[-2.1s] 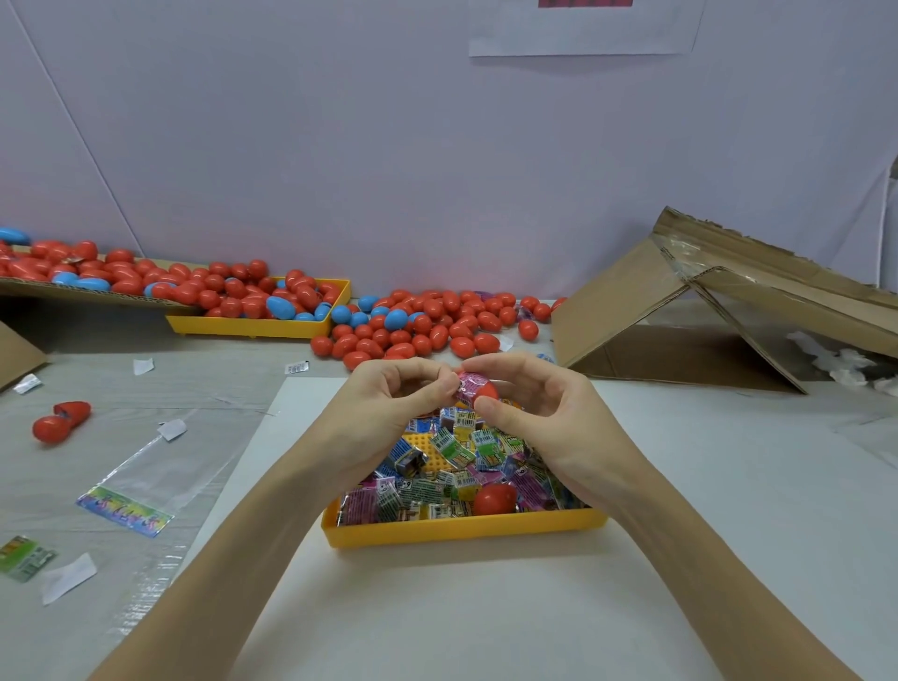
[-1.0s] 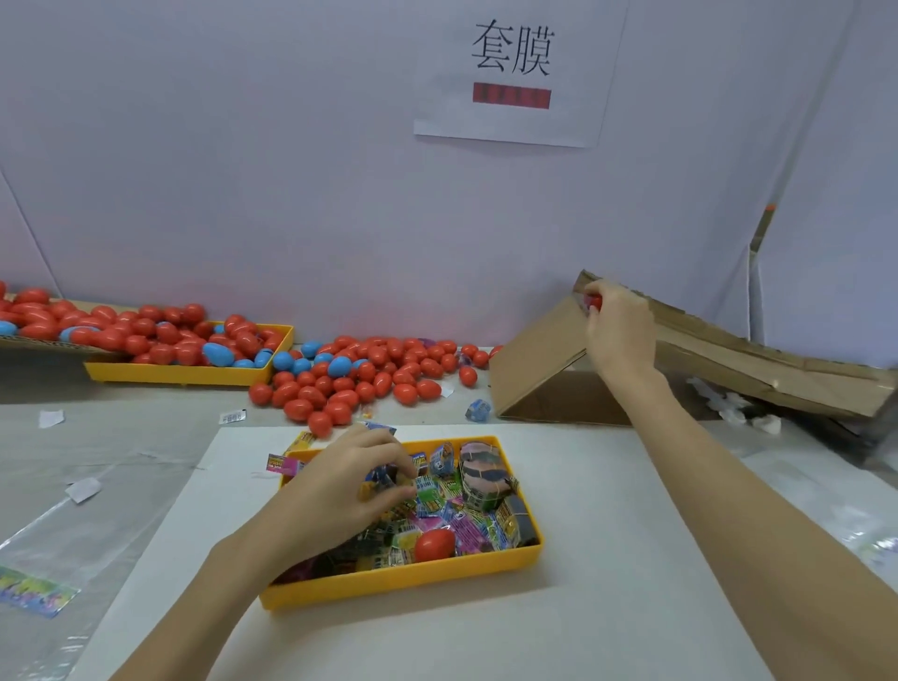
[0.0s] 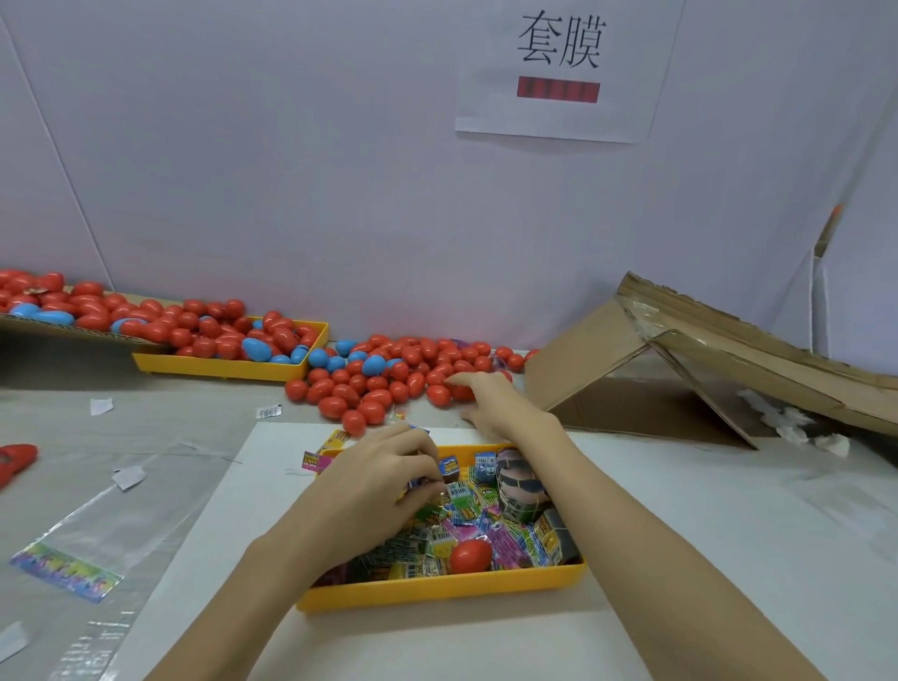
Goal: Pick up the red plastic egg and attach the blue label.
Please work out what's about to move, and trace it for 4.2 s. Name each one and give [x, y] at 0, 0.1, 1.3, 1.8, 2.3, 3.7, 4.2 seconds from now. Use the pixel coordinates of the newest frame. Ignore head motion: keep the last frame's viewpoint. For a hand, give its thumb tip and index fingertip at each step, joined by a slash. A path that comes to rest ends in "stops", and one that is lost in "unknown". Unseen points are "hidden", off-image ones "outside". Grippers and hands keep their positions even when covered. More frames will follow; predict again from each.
red plastic egg: [462, 393] [461, 398] [405, 419] [419, 419] [379, 435] [408, 447] [421, 444]
blue sleeve label: hidden hidden [431, 471] [436, 472] [442, 433] [466, 434] [471, 414]
left hand: [446, 487]/[441, 485] [444, 482]/[437, 482] [400, 409]/[420, 396] [415, 422]/[438, 394] [425, 407]/[427, 439] [418, 450]/[412, 437] [421, 402]/[438, 434]
right hand: [470, 410]/[448, 378] [460, 405]/[450, 382] [441, 469]/[430, 450] [443, 465]/[442, 457] [451, 441]/[459, 440] [465, 438]/[466, 431] [467, 413]/[467, 422]

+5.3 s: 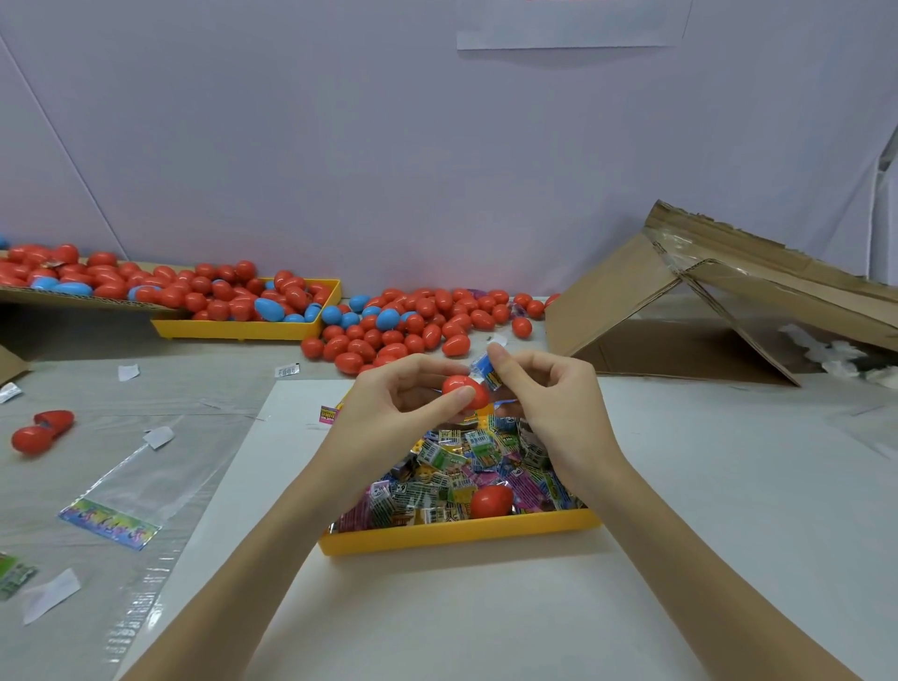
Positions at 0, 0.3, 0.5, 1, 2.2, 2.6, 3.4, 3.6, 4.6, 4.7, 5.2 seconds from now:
red plastic egg: [466, 392] [469, 398] [467, 397] [458, 393] [441, 381] [443, 381] [454, 374] [453, 373] [459, 357] [459, 359] [458, 377]
blue sleeve label: [485, 371] [482, 373] [480, 373] [474, 372] [455, 372] [460, 374] [463, 372] [464, 371] [470, 370] [471, 372] [469, 386]
left hand: [470, 390]/[469, 369] [468, 381]/[474, 378] [461, 374]/[476, 383] [456, 361]/[470, 370] [436, 353]/[444, 362] [435, 355]/[442, 364] [444, 364]/[451, 358] [450, 369]/[457, 351] [450, 377]/[466, 333] [451, 379]/[468, 336] [453, 384]/[466, 339]
right hand: [495, 345]/[481, 365] [490, 347]/[479, 368] [485, 350]/[477, 368] [482, 357]/[476, 372] [467, 375]/[465, 376] [454, 397]/[465, 384] [456, 391]/[459, 369] [451, 391]/[455, 358] [476, 351]/[453, 368] [474, 354]/[454, 363] [462, 365]/[439, 367]

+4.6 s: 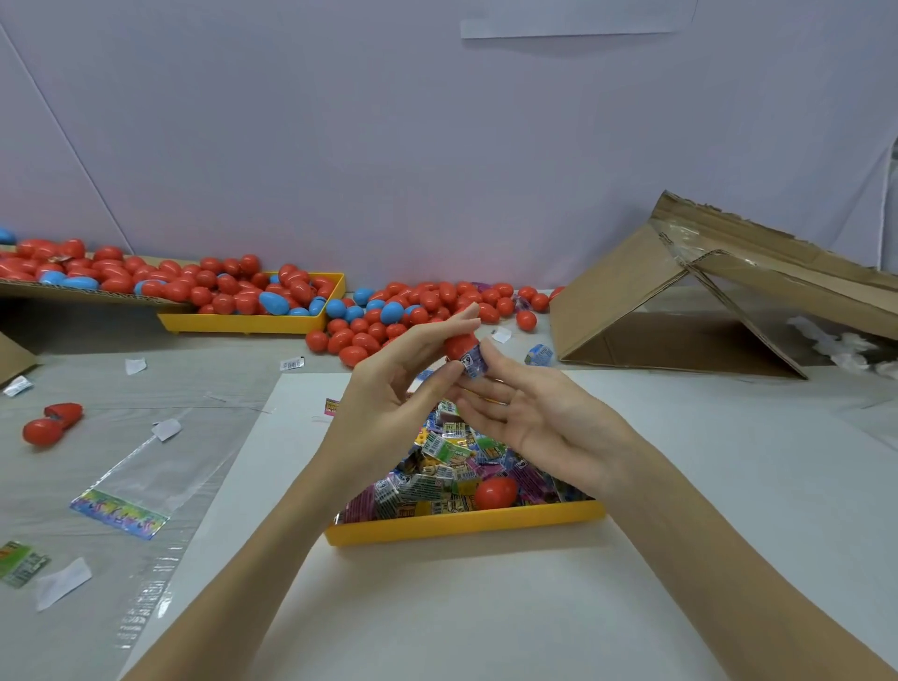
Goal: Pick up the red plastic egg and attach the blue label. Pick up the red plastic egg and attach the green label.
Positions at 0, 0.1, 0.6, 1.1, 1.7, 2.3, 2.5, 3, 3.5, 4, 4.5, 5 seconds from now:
red plastic egg: [463, 350] [463, 351] [462, 369] [470, 380] [450, 369] [454, 360] [455, 361] [468, 368] [668, 204] [671, 228] hidden hidden
blue sleeve label: [474, 362] [475, 364] [473, 378] [466, 376] [446, 365] [451, 359] [452, 361] [472, 367] [658, 202] [662, 230] hidden hidden
left hand: [455, 369]/[470, 325] [455, 372]/[472, 328] [457, 376]/[470, 331] [452, 366]/[468, 332] [434, 348]/[451, 335] [456, 375]/[460, 333] [449, 371]/[461, 329] [453, 385]/[457, 326] [445, 399]/[454, 395] [448, 400]/[456, 399] [445, 400]/[449, 399] [449, 404]/[451, 404]
right hand: [480, 343]/[457, 360] [478, 346]/[458, 355] [466, 358]/[443, 360] [467, 357]/[445, 362] [471, 345]/[455, 351] [476, 360]/[466, 354] [475, 357]/[469, 364] [473, 368]/[476, 355] [654, 217]/[676, 190] [600, 269]/[591, 243] [462, 345]/[443, 329] [487, 347]/[478, 331]

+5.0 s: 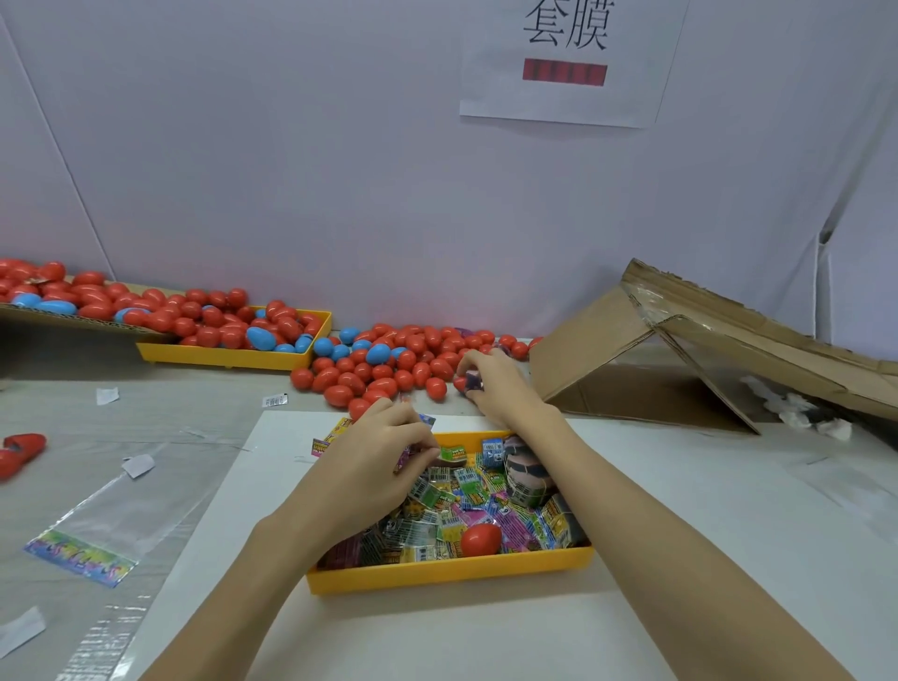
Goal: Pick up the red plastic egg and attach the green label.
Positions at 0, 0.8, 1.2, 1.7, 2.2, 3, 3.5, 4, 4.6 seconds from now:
red plastic egg with purple label: [469, 381] [817, 358] hidden hidden hidden hidden hidden hidden hidden
red plastic egg: [436, 389] [436, 389] [455, 393] [482, 394] [470, 441] [397, 420] [421, 414] [395, 434] [415, 439]
green sleeve label: hidden hidden hidden hidden hidden hidden hidden [447, 462] [463, 427]
left hand: [437, 449]/[439, 449] [435, 451]/[438, 448] [436, 464]/[436, 453] [451, 445]/[460, 389] [475, 448]/[476, 406] [412, 412]/[427, 419] [416, 397]/[429, 406] [412, 386]/[424, 409] [472, 439]/[457, 422]
right hand: [470, 392]/[462, 376] [618, 313]/[613, 294] [452, 407]/[436, 392] [478, 402]/[473, 376] [474, 427]/[459, 422] [473, 455]/[445, 442] [458, 453]/[437, 445] [449, 456]/[446, 456] [470, 413]/[470, 429]

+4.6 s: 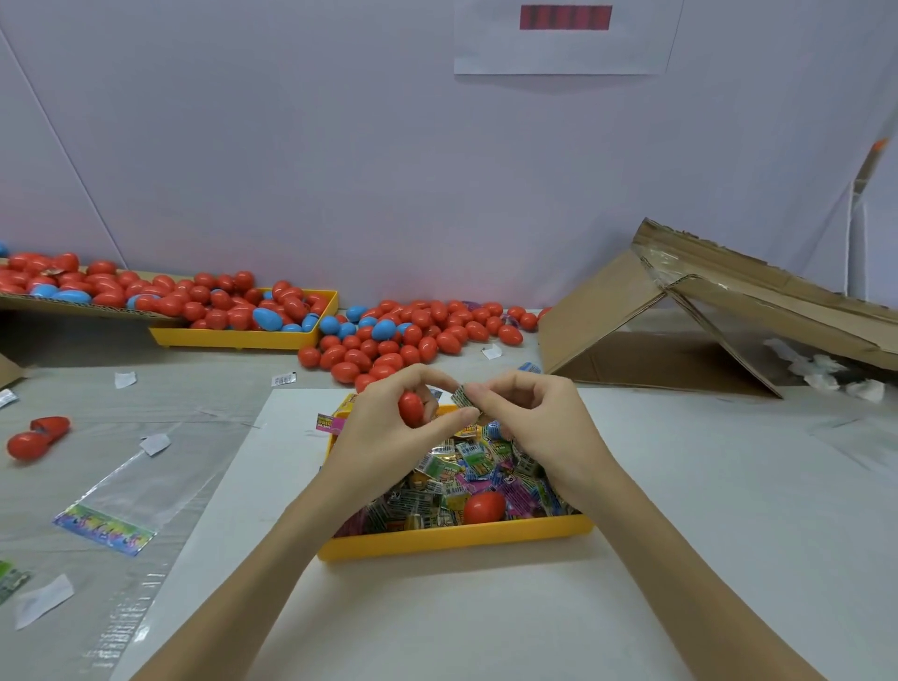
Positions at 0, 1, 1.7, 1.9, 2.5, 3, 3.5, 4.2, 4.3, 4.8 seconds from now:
red plastic egg: [411, 409] [403, 400] [402, 403] [403, 401] [461, 404] [463, 397] [459, 396] [464, 398] [463, 398] [455, 395]
green sleeve label: [463, 397] [476, 391] [464, 403] [460, 404] [480, 375] [480, 375] [478, 381] stops
left hand: [471, 409]/[457, 392] [458, 382]/[463, 378] [465, 382]/[457, 395] [462, 385]/[457, 393] [470, 427]/[458, 367] [463, 405]/[463, 374] [460, 402]/[466, 375] [466, 401]/[477, 366] [466, 398]/[477, 366] [461, 391]/[468, 371]
right hand: [470, 383]/[471, 399] [479, 399]/[475, 397] [474, 381]/[457, 389] [471, 393]/[457, 387] [490, 380]/[484, 379] [490, 381]/[481, 386] [485, 388]/[481, 405] [492, 383]/[485, 403] [490, 385]/[483, 405] [486, 389]/[477, 407]

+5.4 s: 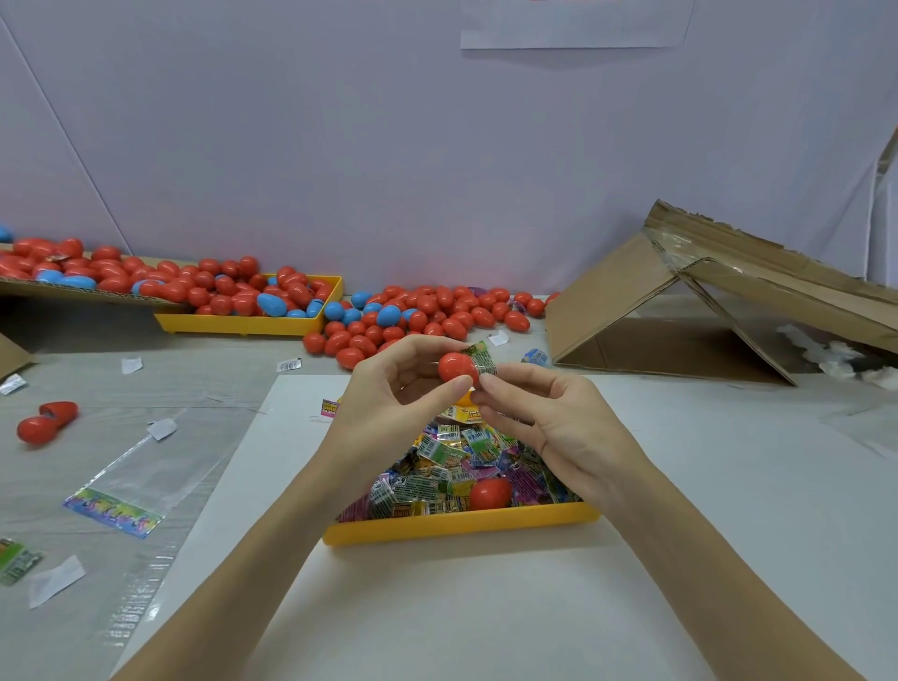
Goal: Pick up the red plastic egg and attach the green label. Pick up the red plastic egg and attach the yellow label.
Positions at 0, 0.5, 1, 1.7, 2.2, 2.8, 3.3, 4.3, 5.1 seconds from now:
red plastic egg: [457, 369] [464, 372] [465, 368] [471, 379] [480, 384] [591, 277] hidden hidden hidden
green sleeve label: [481, 359] [486, 365] [485, 372] [488, 392] [487, 387] [582, 279] hidden hidden hidden
red plastic egg: [516, 322] [516, 322] [516, 322] [516, 322] [516, 322] [516, 322] [516, 322] [507, 313] [472, 374]
left hand: [467, 380]/[466, 348] [474, 390]/[463, 352] [474, 391]/[468, 339] [463, 395]/[468, 345] [470, 394]/[473, 348] [445, 385]/[449, 367] [451, 399]/[453, 398] [453, 422]/[464, 407] [465, 383]/[466, 349]
right hand: [487, 381]/[479, 372] [481, 375]/[465, 373] [479, 369]/[455, 379] [474, 374]/[447, 400] [482, 364]/[459, 386] [583, 295]/[583, 261] [657, 253]/[675, 205] [516, 320]/[504, 319] [489, 370]/[473, 363]

